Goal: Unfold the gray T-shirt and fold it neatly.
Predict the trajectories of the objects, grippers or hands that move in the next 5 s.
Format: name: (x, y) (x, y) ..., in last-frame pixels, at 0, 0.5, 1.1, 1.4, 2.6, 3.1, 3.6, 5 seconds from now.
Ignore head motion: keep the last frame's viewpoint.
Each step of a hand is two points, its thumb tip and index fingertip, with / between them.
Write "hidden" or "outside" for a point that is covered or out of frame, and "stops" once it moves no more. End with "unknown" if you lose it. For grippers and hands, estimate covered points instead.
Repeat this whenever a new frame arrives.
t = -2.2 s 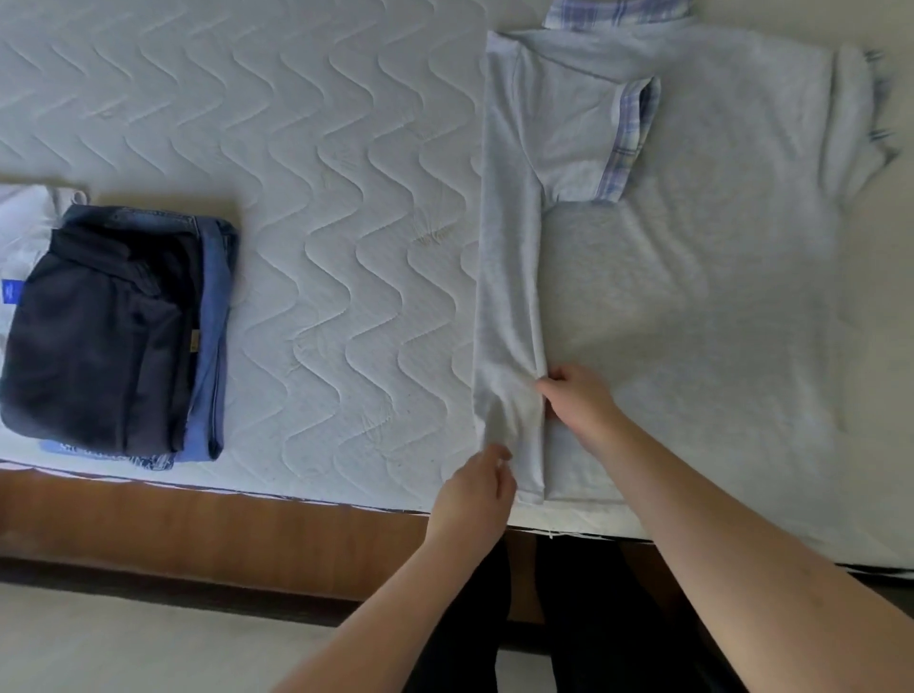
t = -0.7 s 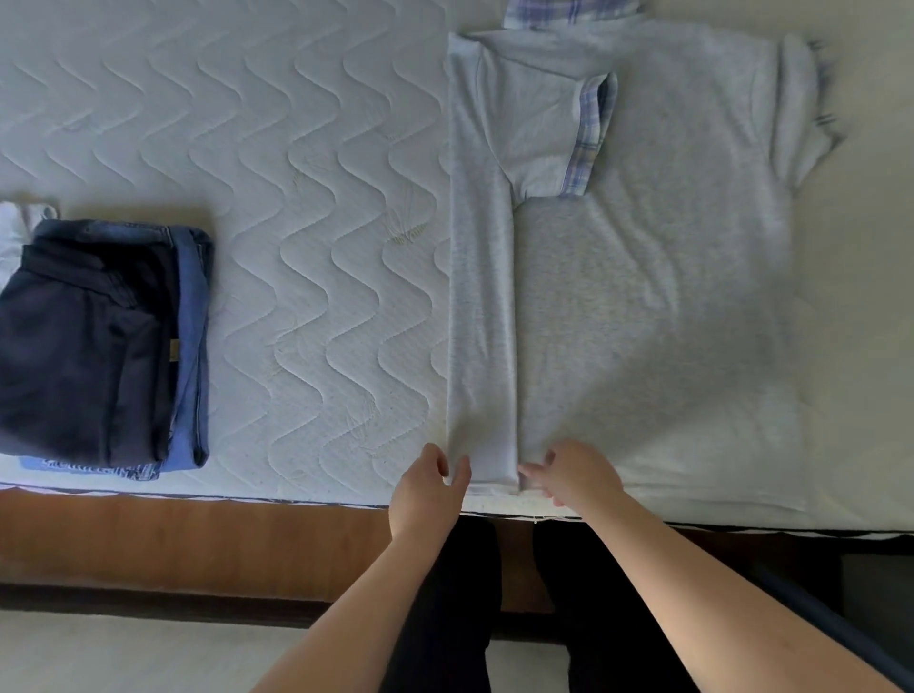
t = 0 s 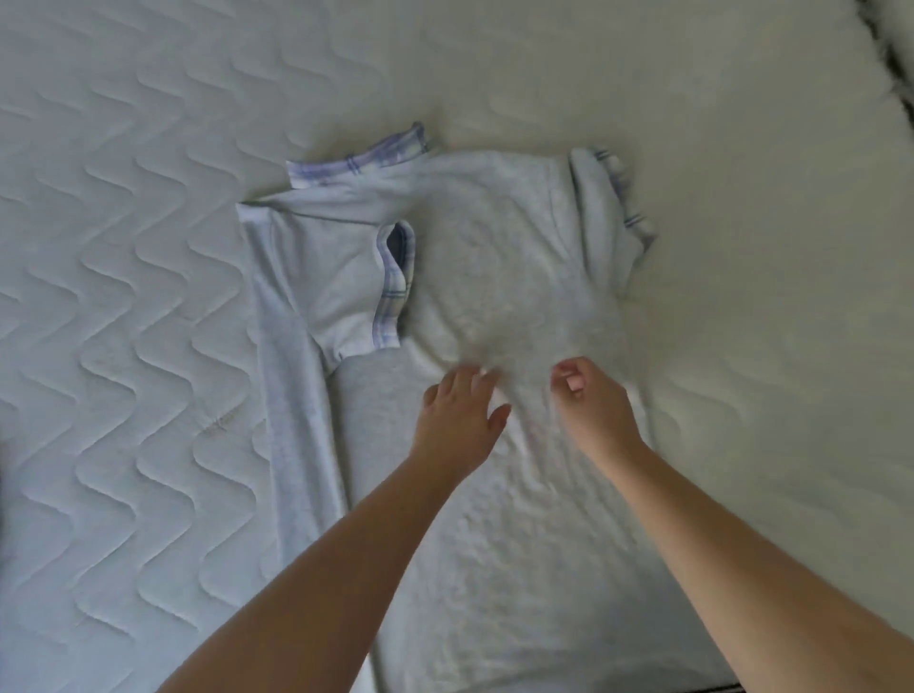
gray T-shirt with plaid collar and cuffs: (471, 386) (471, 376) (476, 375) (471, 362) (475, 364) (482, 366) (476, 372) (421, 373)
left hand: (505, 403)/(495, 366) (566, 333)/(550, 244) (566, 337)/(551, 245) (540, 168)/(530, 149) (619, 185)/(605, 182) (663, 196)/(673, 192) (564, 166)/(591, 163) (502, 178)/(481, 186)
right hand: (556, 376)/(554, 374) (627, 242)/(640, 248) (674, 292)/(675, 303) (668, 214)/(686, 206) (666, 249)/(696, 269) (671, 278)/(681, 283) (626, 243)/(624, 233) (492, 258)/(479, 233)

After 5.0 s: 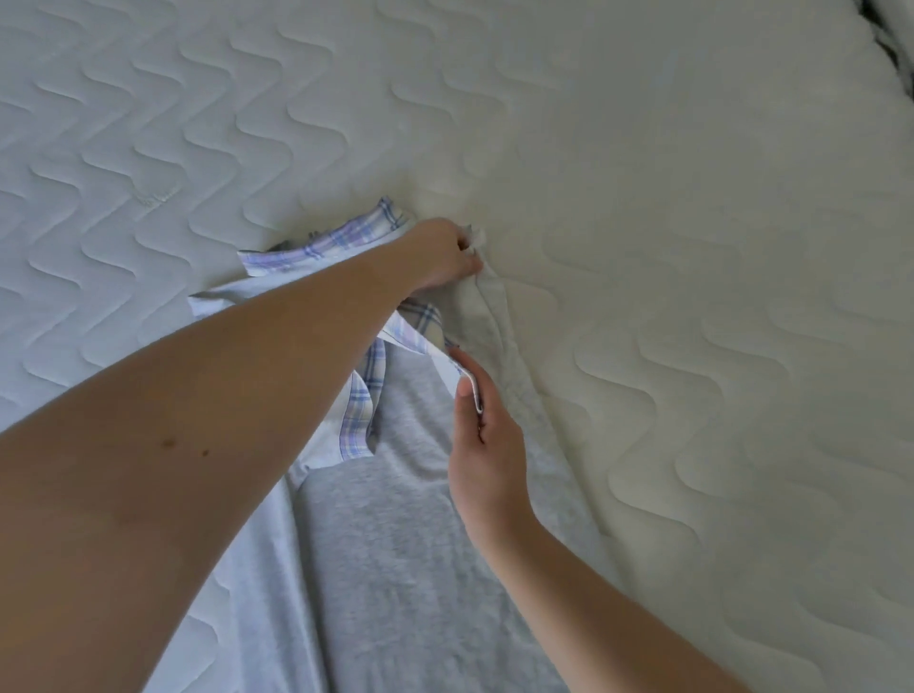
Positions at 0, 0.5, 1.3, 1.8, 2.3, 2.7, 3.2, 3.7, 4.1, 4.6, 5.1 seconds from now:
gray T-shirt with plaid collar and cuffs: (400, 479) (399, 480) (424, 529) (431, 529) (428, 565) (429, 574) (425, 592) (416, 572) (417, 560) (414, 564) (399, 549)
left hand: (480, 258)/(458, 263) (479, 249)/(451, 247) (464, 374)/(470, 388) (572, 560)/(565, 557) (543, 659)/(562, 666) outside outside (515, 660)/(492, 635) (519, 591)/(509, 576) (514, 560)/(501, 553) (445, 481)/(452, 485)
right hand: (466, 380)/(451, 348) (379, 404)/(390, 366) (518, 501)/(524, 439) (592, 670)/(620, 601) outside outside outside outside outside outside (553, 669)/(584, 626)

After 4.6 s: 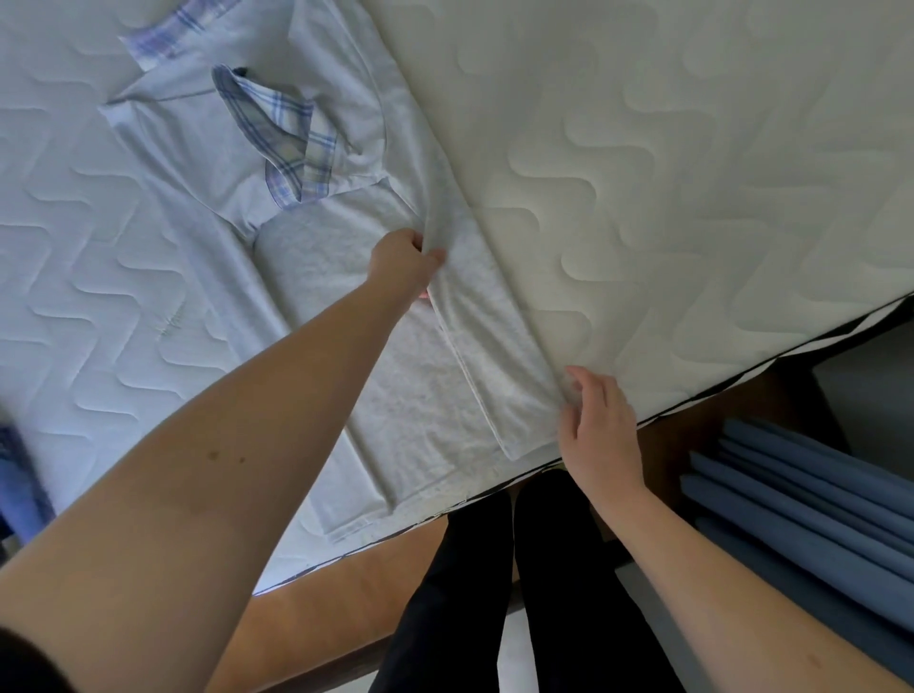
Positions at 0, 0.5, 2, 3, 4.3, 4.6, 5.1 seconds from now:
gray T-shirt with plaid collar and cuffs: (351, 254) (341, 256) (331, 235) (331, 206) (323, 233) (317, 228) (309, 221)
left hand: (442, 250)/(434, 253) (365, 195)/(373, 199) (334, 55)/(334, 78) outside (278, 114)/(263, 119) (246, 109)/(250, 116) (267, 89)/(262, 111)
right hand: (568, 408)/(569, 371) (483, 305)/(505, 275) (413, 133)/(420, 126) (399, 73)/(415, 96) (301, 112)/(305, 110) (334, 64)/(333, 72) (329, 109)/(335, 104)

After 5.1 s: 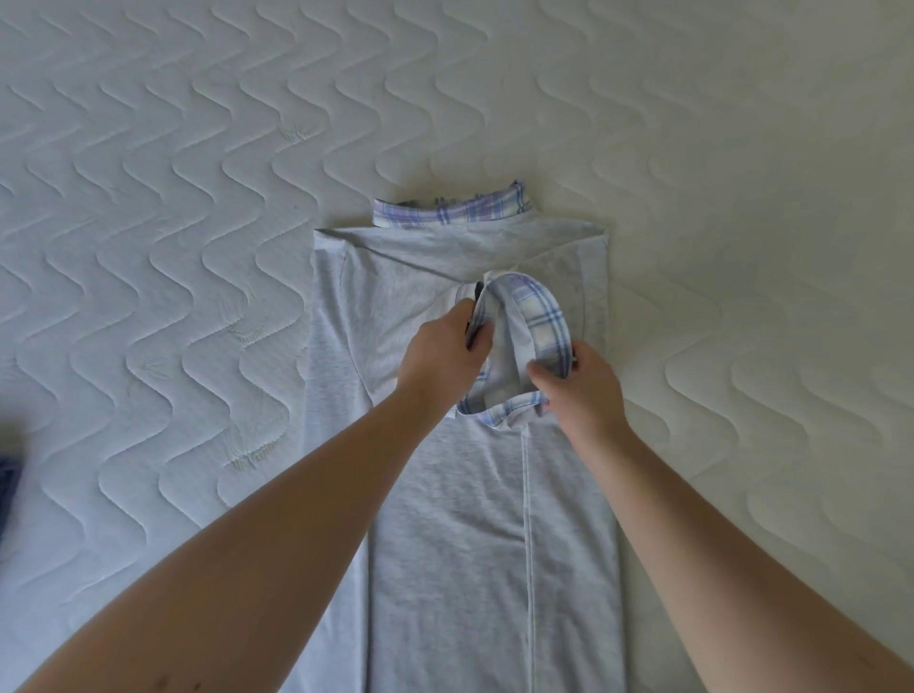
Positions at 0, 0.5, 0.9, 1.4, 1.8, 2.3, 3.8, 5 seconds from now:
gray T-shirt with plaid collar and cuffs: (454, 460) (461, 468) (460, 471) (460, 464) (462, 456) (475, 456) (465, 459) (450, 454)
left hand: (485, 320)/(470, 339) (542, 367)/(486, 325) (508, 368)/(511, 361) (479, 400)/(495, 377) (527, 401)/(515, 397) (598, 249)/(586, 242) (544, 395)/(533, 344) (306, 237)/(321, 241)
right hand: (532, 363)/(539, 362) (497, 443)/(487, 369) (592, 362)/(597, 350) (580, 378)/(574, 399) (576, 361)/(583, 372) (583, 370)/(595, 400) (568, 380)/(568, 367) (375, 373)/(365, 343)

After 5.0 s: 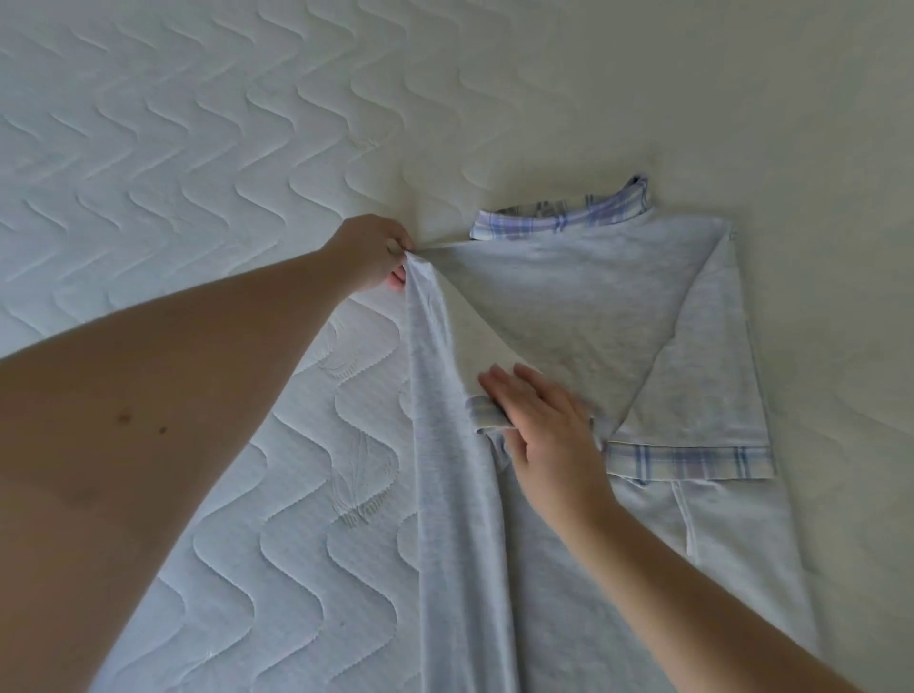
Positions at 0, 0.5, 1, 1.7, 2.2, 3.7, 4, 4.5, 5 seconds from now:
gray T-shirt with plaid collar and cuffs: (600, 500) (600, 509) (598, 515) (596, 518) (600, 529) (622, 570) (623, 596) (620, 587) (617, 581)
left hand: (393, 256)/(409, 259) (429, 313)/(409, 335) (432, 356)/(404, 359) (568, 477)/(545, 412) (542, 630)/(510, 560) outside outside outside outside
right hand: (511, 414)/(489, 377) (481, 473)/(471, 407) (545, 443)/(550, 412) (606, 470)/(629, 411) (664, 620)/(686, 562) outside outside outside outside

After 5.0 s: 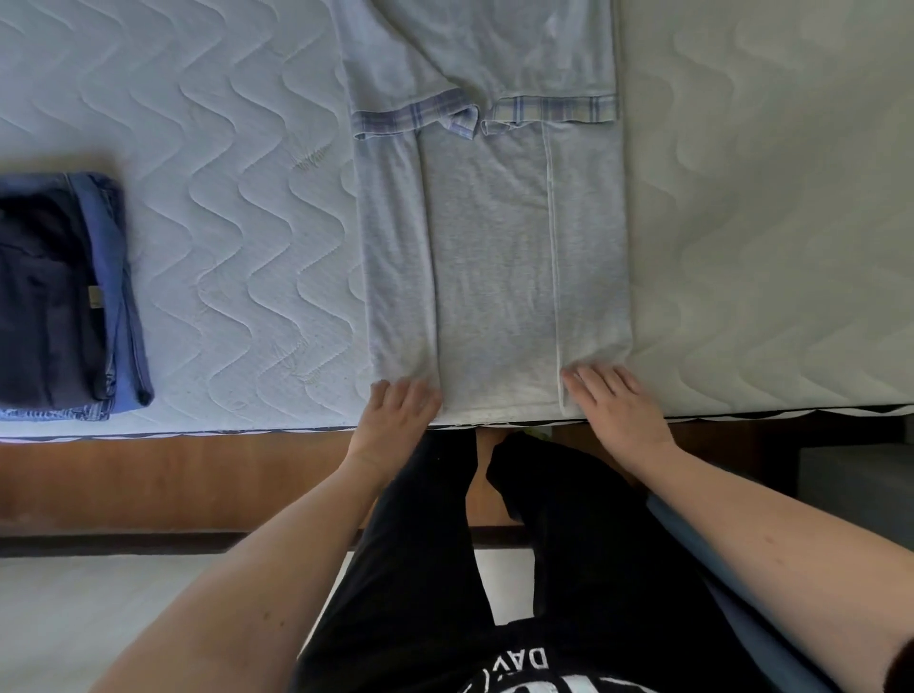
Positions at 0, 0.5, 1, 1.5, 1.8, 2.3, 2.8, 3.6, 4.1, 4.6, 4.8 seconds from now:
gray T-shirt with plaid collar and cuffs: (491, 174) (492, 173) (501, 208) (518, 247) (507, 204) (477, 106) (476, 131) (481, 157) outside outside (521, 54)
left hand: (398, 433)/(425, 395) (402, 441)/(422, 418) (421, 465)/(428, 451) (415, 464)/(415, 441) (411, 325)/(418, 314) (346, 52)/(360, 56) outside (381, 52)/(368, 39) outside (385, 61)/(415, 29) (405, 191)/(432, 166)
right hand: (597, 401)/(573, 369) (601, 401)/(584, 384) (626, 429)/(619, 419) (711, 423)/(690, 402) (692, 281)/(701, 266) outside outside (542, 21)/outside outside (662, 13)/outside (644, 178)/(634, 147)

